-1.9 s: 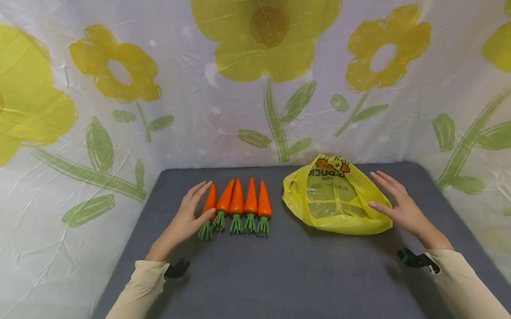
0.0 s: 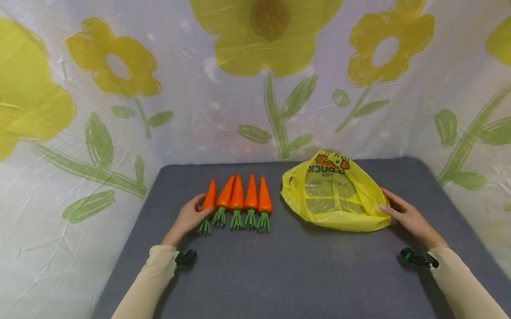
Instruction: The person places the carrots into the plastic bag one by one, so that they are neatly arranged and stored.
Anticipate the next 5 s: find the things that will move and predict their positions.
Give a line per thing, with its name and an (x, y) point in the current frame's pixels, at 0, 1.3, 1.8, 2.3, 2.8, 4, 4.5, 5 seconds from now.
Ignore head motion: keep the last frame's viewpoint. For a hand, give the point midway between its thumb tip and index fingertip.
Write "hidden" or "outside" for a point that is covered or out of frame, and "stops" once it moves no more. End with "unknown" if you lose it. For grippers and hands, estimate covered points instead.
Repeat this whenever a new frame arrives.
orange toy carrot: (208, 203) (212, 195) (226, 186) (250, 176) (275, 168) (309, 164) (321, 163) (334, 170)
left hand: (205, 200) (208, 194) (222, 183) (244, 174) (268, 166) (303, 159) (316, 159) (329, 166)

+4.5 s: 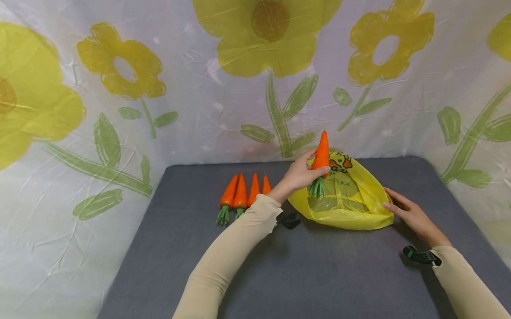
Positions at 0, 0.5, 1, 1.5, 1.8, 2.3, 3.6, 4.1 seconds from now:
orange toy carrot: (321, 160) (335, 167) (343, 175) (347, 180) (348, 183) (350, 189) (361, 197) (361, 197)
left hand: (318, 157) (331, 165) (340, 172) (345, 178) (347, 182) (349, 188) (357, 199) (357, 201)

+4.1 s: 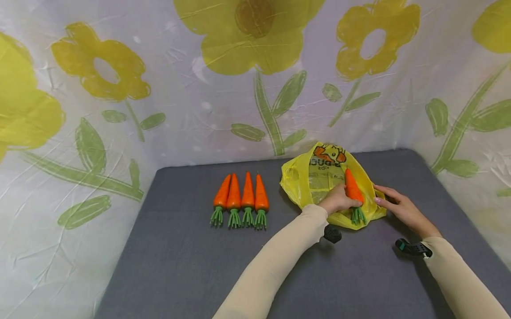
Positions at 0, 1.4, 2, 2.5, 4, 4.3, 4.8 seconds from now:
left hand: (350, 196) (349, 193) (348, 197) (346, 187) stops

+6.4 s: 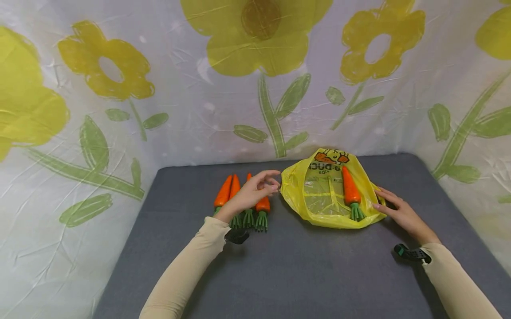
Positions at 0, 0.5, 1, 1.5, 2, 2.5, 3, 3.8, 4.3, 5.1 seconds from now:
orange toy carrot: (222, 196) (222, 196) (222, 196) (222, 196) (222, 196) (220, 197) (219, 196) (218, 193) (222, 185) (243, 170)
left hand: (273, 180) (238, 182) (217, 186) (216, 191) (218, 192) (219, 193) (218, 192) (217, 189) (220, 181) (241, 166)

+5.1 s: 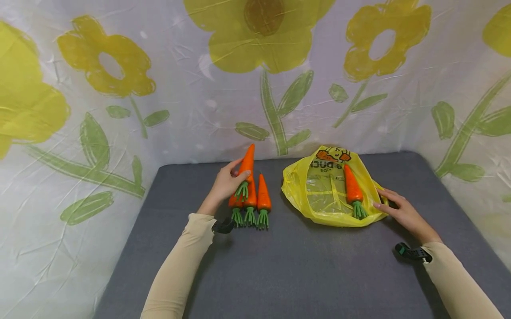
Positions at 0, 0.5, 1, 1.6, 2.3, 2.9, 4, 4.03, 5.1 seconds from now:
orange toy carrot: (246, 168) (266, 164) (288, 160) (313, 160) (333, 167) (342, 175) (341, 182) stops
left hand: (243, 164) (262, 158) (284, 154) (308, 155) (329, 160) (336, 169) (336, 176) (336, 176) (336, 181)

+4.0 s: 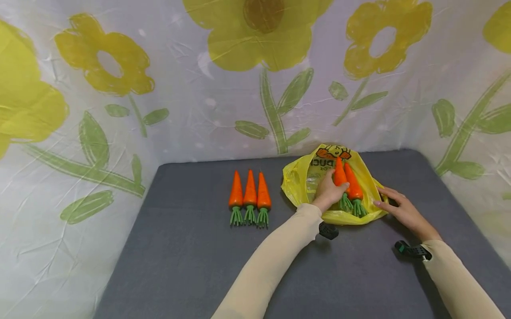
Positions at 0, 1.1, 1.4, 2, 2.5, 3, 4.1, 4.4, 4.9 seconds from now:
left hand: (335, 175) (336, 180) (337, 181) (337, 181) (337, 180) (348, 170) (301, 166) (285, 166) (260, 163)

